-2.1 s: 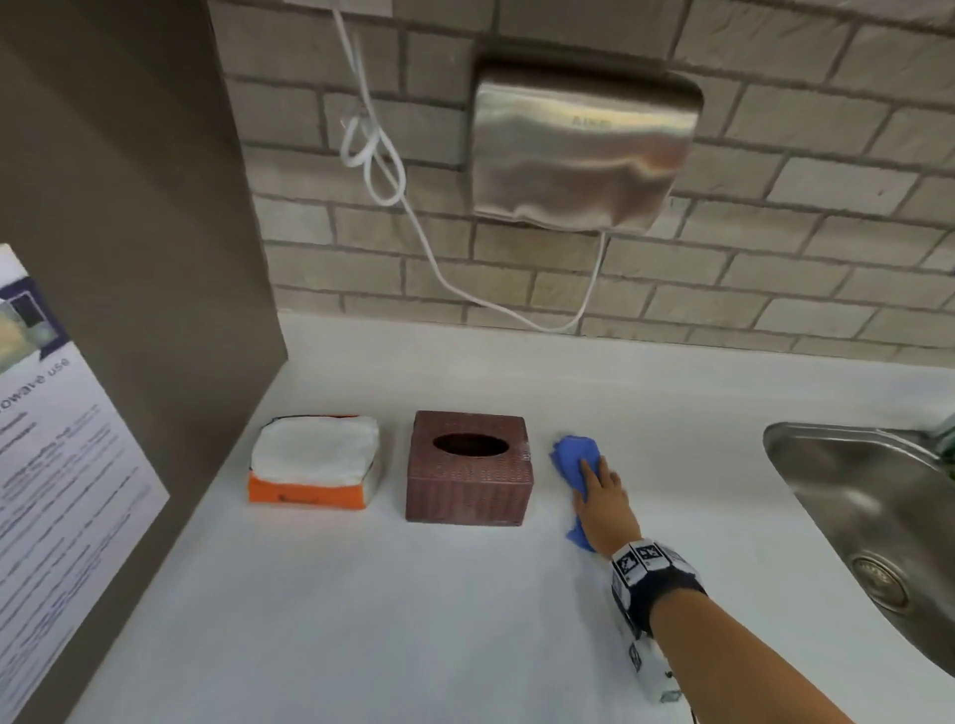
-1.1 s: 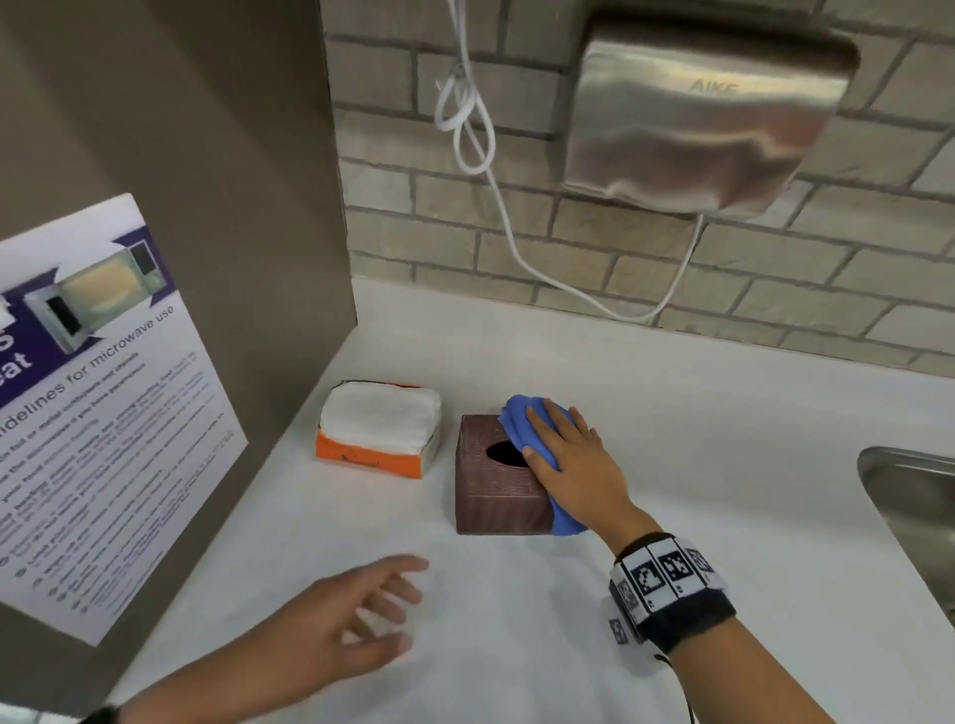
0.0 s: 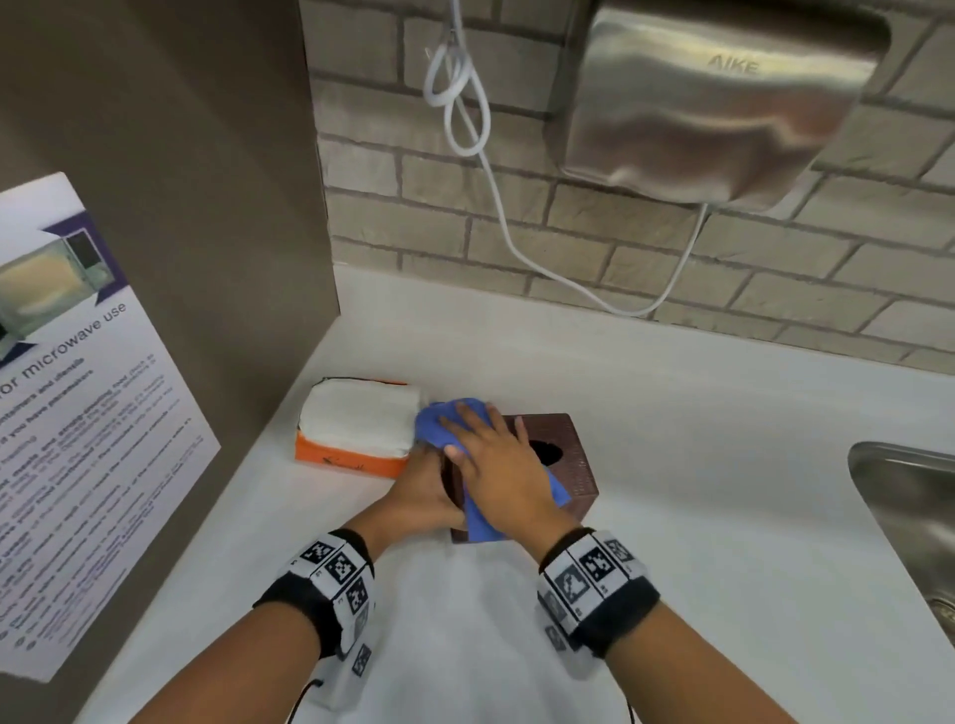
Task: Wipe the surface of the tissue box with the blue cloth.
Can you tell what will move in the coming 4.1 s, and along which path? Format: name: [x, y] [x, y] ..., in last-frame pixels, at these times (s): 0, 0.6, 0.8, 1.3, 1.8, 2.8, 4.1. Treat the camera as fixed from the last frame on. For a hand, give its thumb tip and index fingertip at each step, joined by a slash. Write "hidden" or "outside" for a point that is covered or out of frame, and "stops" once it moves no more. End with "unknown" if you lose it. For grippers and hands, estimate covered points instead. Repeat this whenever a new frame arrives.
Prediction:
brown tissue box: [537, 470] [523, 484] [534, 480] [529, 475] [549, 469] [537, 467] [566, 460]
blue cloth: [470, 455] [544, 437] [594, 427] [567, 447] [489, 442] [617, 455] [508, 450]
left hand: [482, 509]/[472, 445] [497, 522]/[466, 427] [495, 521]/[462, 420] [493, 524]/[463, 417] [503, 517]/[467, 424] [499, 521]/[458, 413] [495, 503]/[456, 437]
right hand: [458, 445]/[450, 415] [549, 425]/[541, 401] [606, 390]/[593, 390] [577, 440]/[575, 414] [473, 413]/[475, 402] [648, 396]/[628, 389] [469, 429]/[462, 420]

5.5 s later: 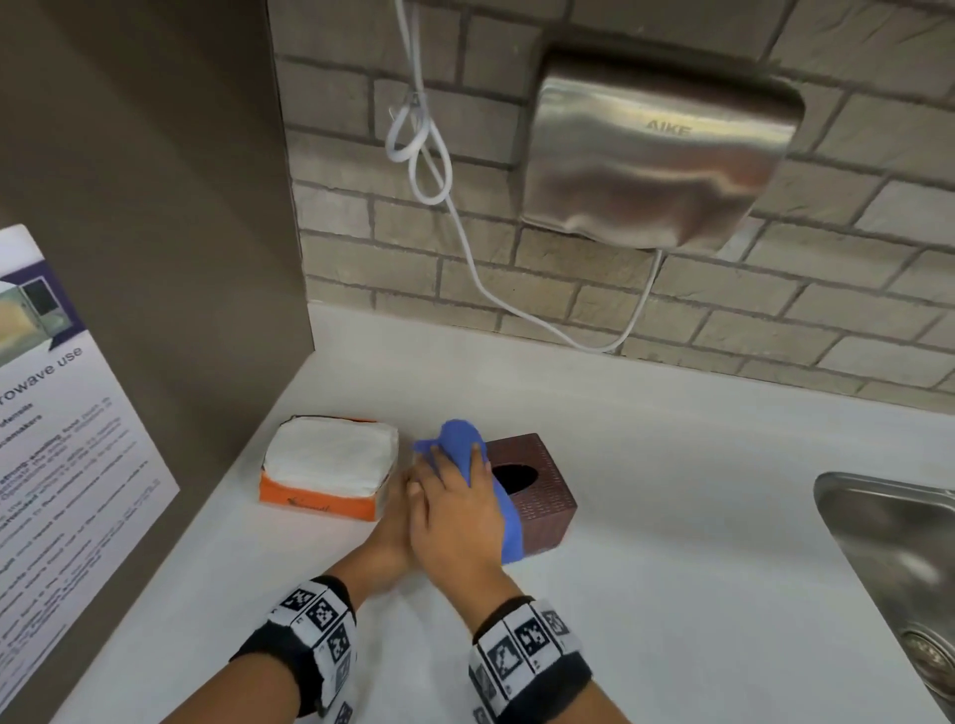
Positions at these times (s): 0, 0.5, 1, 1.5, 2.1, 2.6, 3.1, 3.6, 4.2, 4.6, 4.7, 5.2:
brown tissue box: [515, 493] [499, 509] [493, 505] [516, 499] [519, 500] [515, 496] [520, 495] [481, 502] [478, 479] [512, 496] [503, 511] [485, 503]
blue cloth: [475, 475] [529, 493] [587, 512] [461, 462] [445, 460] [437, 455] [448, 450] [511, 452] [603, 520] [587, 562] [584, 536] [513, 435]
left hand: [460, 531]/[439, 479] [470, 532]/[442, 452] [478, 542]/[455, 453] [460, 508]/[448, 476] [457, 521]/[444, 475] [449, 523]/[445, 484] [455, 530]/[448, 474] [472, 541]/[443, 448] [448, 520]/[432, 451] [463, 562]/[426, 443] [476, 544]/[448, 427] [492, 530]/[464, 438]

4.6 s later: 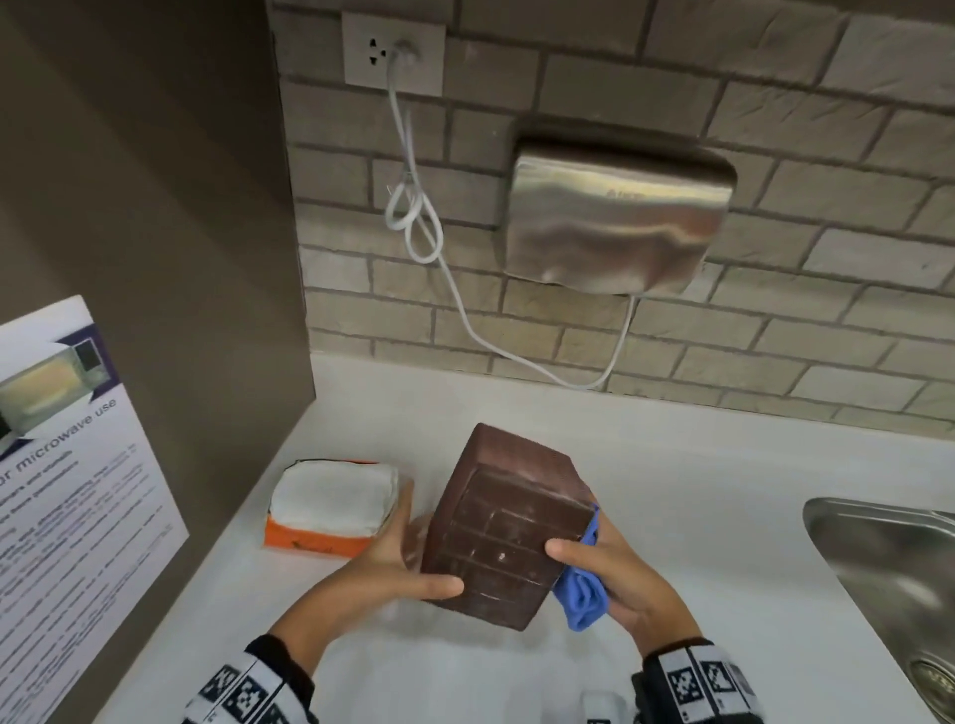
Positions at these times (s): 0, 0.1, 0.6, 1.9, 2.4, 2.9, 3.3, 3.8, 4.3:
brown tissue box: [507, 525] [500, 541] [483, 535] [490, 531] [517, 511] [507, 518] [473, 518] [499, 519] [489, 530]
blue cloth: [580, 585] [577, 562] [506, 468] [519, 448] [470, 472] [467, 468] [591, 557] [587, 634] [590, 501]
left hand: [464, 590]/[426, 479] [475, 572]/[445, 463] [490, 561]/[461, 474] [494, 556]/[477, 484] [480, 536]/[470, 515] [484, 551]/[475, 509] [475, 554]/[436, 471] [459, 561]/[442, 477] [467, 574]/[432, 479]
right hand: [536, 549]/[533, 485] [528, 563]/[527, 477] [484, 471]/[484, 450] [485, 463]/[473, 454] [438, 517]/[424, 495] [465, 489]/[449, 466] [584, 483]/[570, 497] [539, 597]/[521, 538] [564, 502]/[598, 427]

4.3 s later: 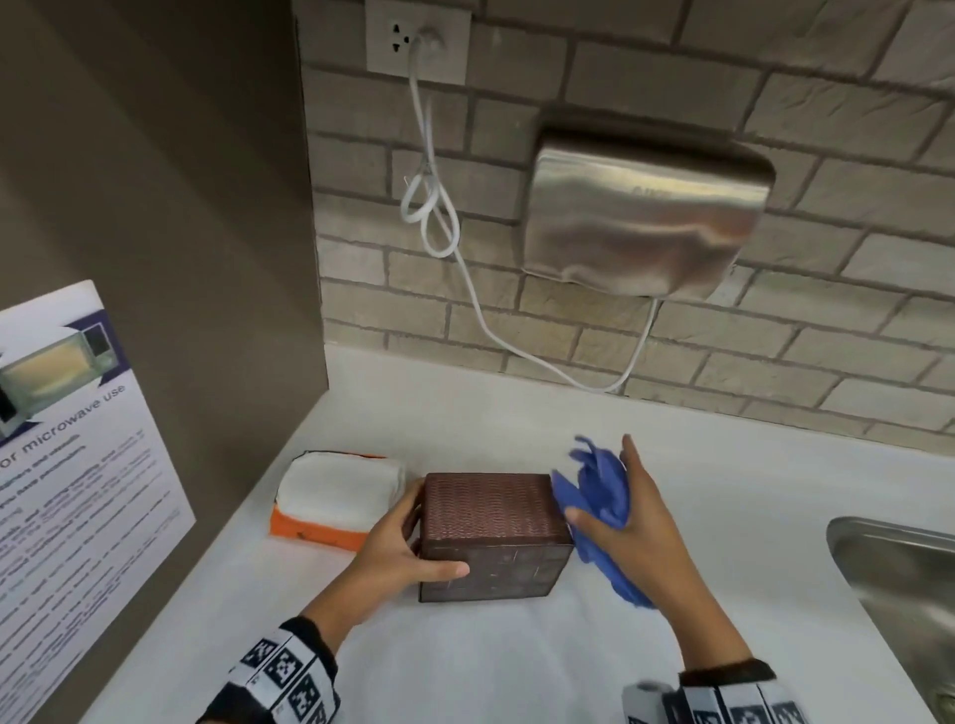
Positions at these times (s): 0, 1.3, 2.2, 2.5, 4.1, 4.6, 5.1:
brown tissue box: [494, 534] [504, 543] [497, 550] [508, 548] [492, 537] [486, 516] [508, 510]
blue cloth: [600, 511] [454, 511] [521, 525] [592, 503] hidden [601, 571] [583, 614]
left hand: [469, 578]/[438, 478] [472, 589]/[464, 515] [475, 598]/[458, 501] [479, 598]/[456, 496] [460, 596]/[436, 498] [445, 569]/[443, 514] [462, 568]/[464, 522]
right hand: [572, 510]/[612, 434] [450, 526]/[439, 514] [513, 543]/[503, 545] [580, 458]/[558, 460] unknown

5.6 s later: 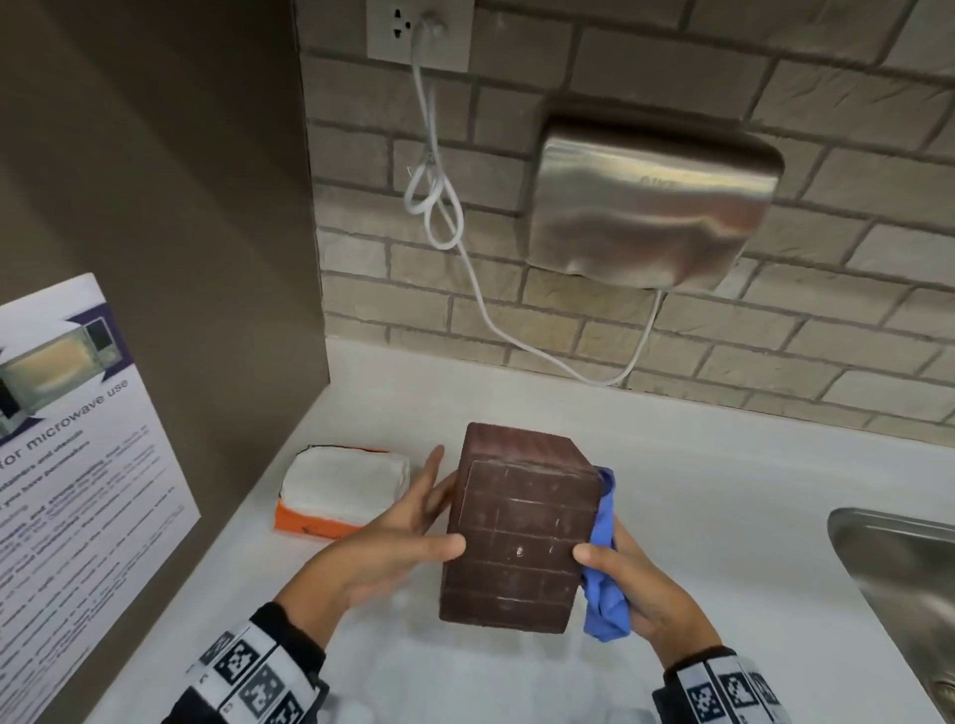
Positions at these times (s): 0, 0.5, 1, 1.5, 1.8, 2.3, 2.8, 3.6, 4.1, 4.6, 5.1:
brown tissue box: [521, 527] [497, 529] [492, 537] [495, 543] [502, 530] [496, 534] [503, 528] [503, 547] [489, 565] [487, 562] [494, 559]
blue cloth: [603, 567] [596, 473] [454, 489] [492, 471] [571, 452] [504, 443] [583, 498] [607, 652] [604, 616] [534, 543] [559, 550]
left hand: [475, 556]/[450, 449] [492, 569]/[458, 466] [493, 566]/[473, 494] [501, 570]/[475, 480] [495, 573]/[467, 479] [499, 569]/[468, 476] [501, 568]/[461, 473] [466, 609]/[415, 483] [448, 628]/[433, 499] [468, 613]/[438, 486] [465, 620]/[442, 489]
right hand: [562, 549]/[553, 491] [588, 440]/[587, 411] [449, 491]/[441, 467] [509, 480]/[499, 456] [582, 413]/[577, 380] [514, 461]/[493, 447] [570, 462]/[552, 457] [554, 573]/[534, 579] [554, 550]/[556, 565] [527, 580]/[522, 546] [552, 574]/[541, 566]

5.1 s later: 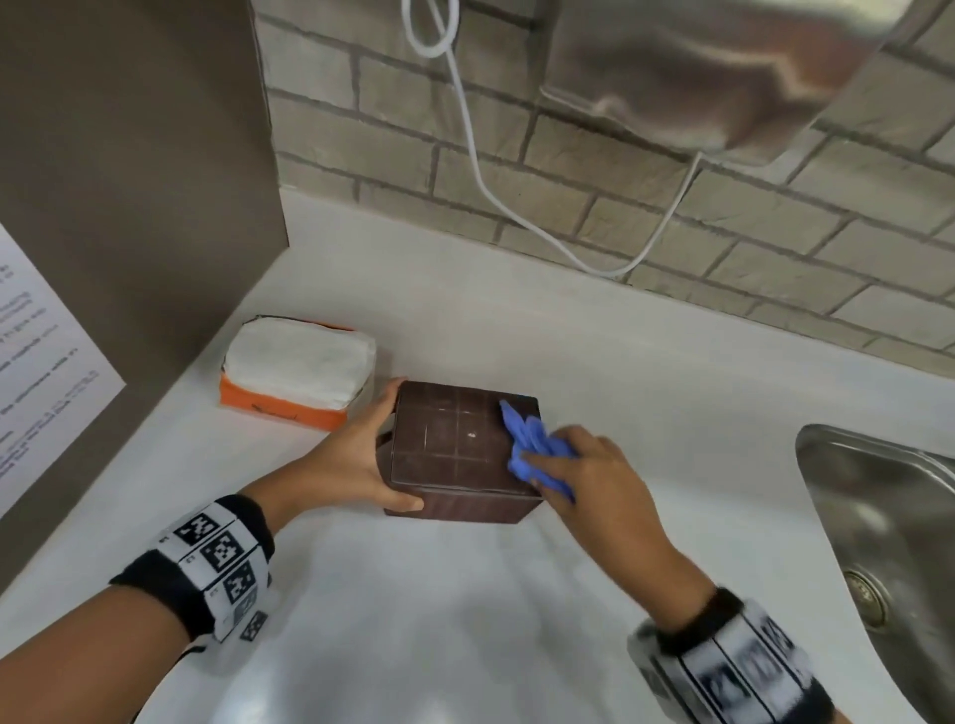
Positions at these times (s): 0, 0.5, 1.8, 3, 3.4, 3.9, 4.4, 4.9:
brown tissue box: [463, 452] [464, 451] [466, 442] [454, 443] [481, 441] [468, 442] stops
blue cloth: [534, 449] [529, 401] [422, 454] [507, 392] [406, 403] [552, 445] [593, 436] [594, 484]
left hand: [427, 509]/[412, 375] [421, 508]/[409, 374] [415, 504]/[407, 382] [419, 496]/[404, 369] [422, 481]/[419, 386] [418, 497]/[408, 367] [414, 497]/[409, 363] [417, 488]/[414, 358]
right hand: [524, 474]/[513, 464] [527, 399]/[521, 404] [424, 472]/[408, 446] [510, 423]/[504, 393] [379, 454]/[379, 408] [548, 408]/[544, 400] [576, 433]/[579, 416] [534, 433]/[573, 347]

